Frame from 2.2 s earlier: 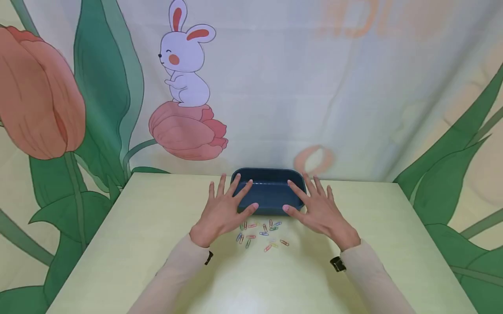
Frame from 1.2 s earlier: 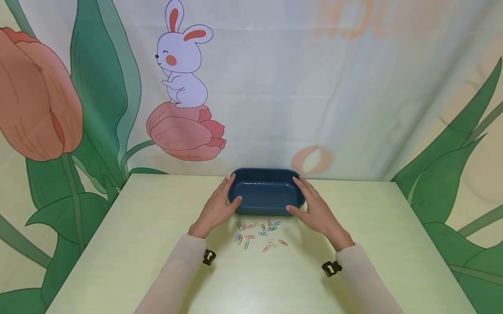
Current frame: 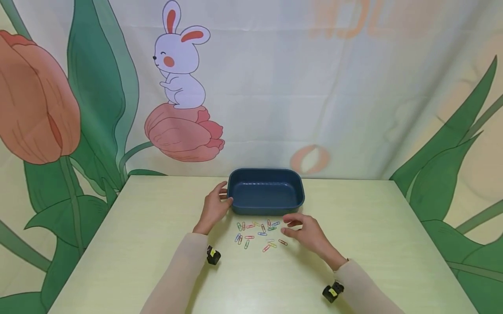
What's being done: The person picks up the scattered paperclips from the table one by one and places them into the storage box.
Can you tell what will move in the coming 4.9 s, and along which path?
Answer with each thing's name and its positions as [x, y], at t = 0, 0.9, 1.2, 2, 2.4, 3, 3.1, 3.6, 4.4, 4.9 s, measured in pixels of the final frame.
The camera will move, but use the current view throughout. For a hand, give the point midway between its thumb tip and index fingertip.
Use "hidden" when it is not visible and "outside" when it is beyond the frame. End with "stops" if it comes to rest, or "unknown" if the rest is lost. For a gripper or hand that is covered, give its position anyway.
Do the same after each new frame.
red paperclip: [283, 242] [283, 242] [283, 242] [282, 244] [283, 241] [286, 220] [287, 217] [283, 200] [280, 185] [277, 182]
right hand: [273, 216] [275, 230] [276, 233] [278, 234] [280, 232] [281, 216] [281, 213] [278, 196] [274, 184] [272, 180]

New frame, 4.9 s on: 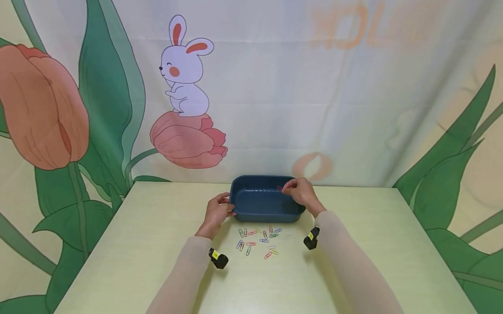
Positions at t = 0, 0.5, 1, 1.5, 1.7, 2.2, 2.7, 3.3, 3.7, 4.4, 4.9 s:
red paperclip: [279, 188] [279, 206] stops
right hand: [274, 187] [273, 185] [277, 182] [276, 190] [276, 194] [274, 205] [276, 218] [278, 227] [278, 229] [283, 229] [283, 223]

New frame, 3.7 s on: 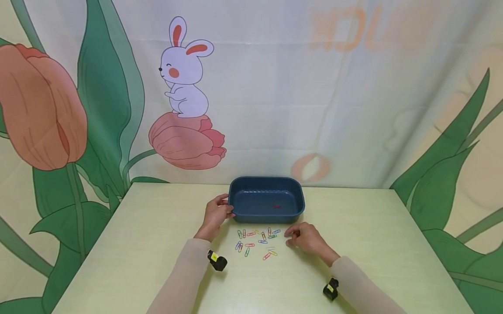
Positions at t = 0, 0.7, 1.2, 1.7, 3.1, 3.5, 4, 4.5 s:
white paperclip: [284, 239] [286, 240] [287, 234] [287, 220] [275, 190] [272, 189] [272, 207] [272, 207]
right hand: [277, 231] [282, 230] [281, 225] [282, 214] [269, 186] stops

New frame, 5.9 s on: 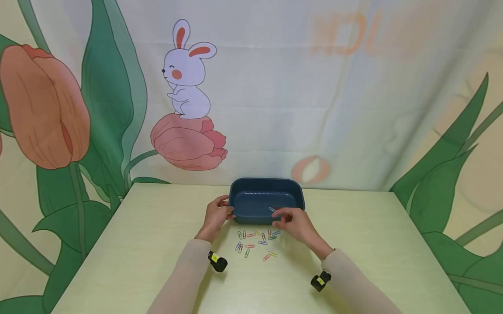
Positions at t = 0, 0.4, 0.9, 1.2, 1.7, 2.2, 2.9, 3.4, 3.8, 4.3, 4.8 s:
white paperclip: [270, 249] [270, 249] [270, 249] [270, 249] [270, 249] [270, 250] [271, 239] [271, 223] [270, 212] [269, 199] [270, 192]
right hand: [265, 214] [265, 222] [263, 232] [264, 236] [264, 238] [266, 239] [269, 230] [268, 216] [266, 207] [265, 195] [265, 188]

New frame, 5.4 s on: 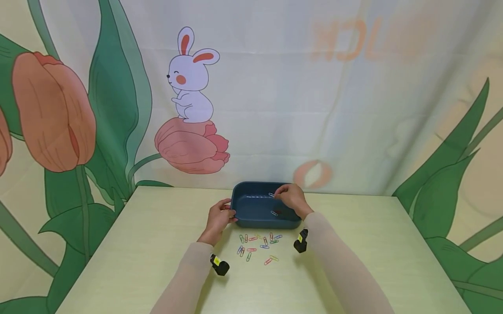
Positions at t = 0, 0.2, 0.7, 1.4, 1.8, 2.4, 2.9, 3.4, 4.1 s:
right hand: [267, 191] [267, 190] [270, 190] [268, 198] [266, 208] [266, 223] [265, 234] [266, 243] [268, 246]

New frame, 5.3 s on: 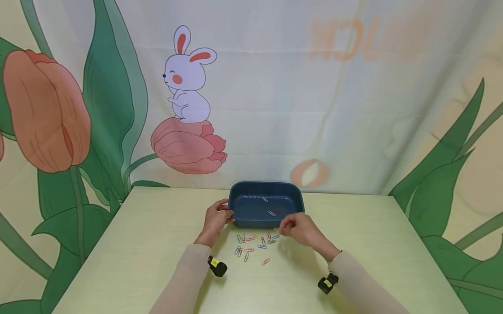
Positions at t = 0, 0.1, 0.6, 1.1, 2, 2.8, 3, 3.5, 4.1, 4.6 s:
yellow paperclip: [277, 229] [277, 227] [274, 215] [271, 202] [271, 192] [267, 208] stops
right hand: [273, 223] [272, 221] [269, 211] [267, 198] [264, 190] [267, 188] [268, 190] [268, 199] [267, 215] [266, 225]

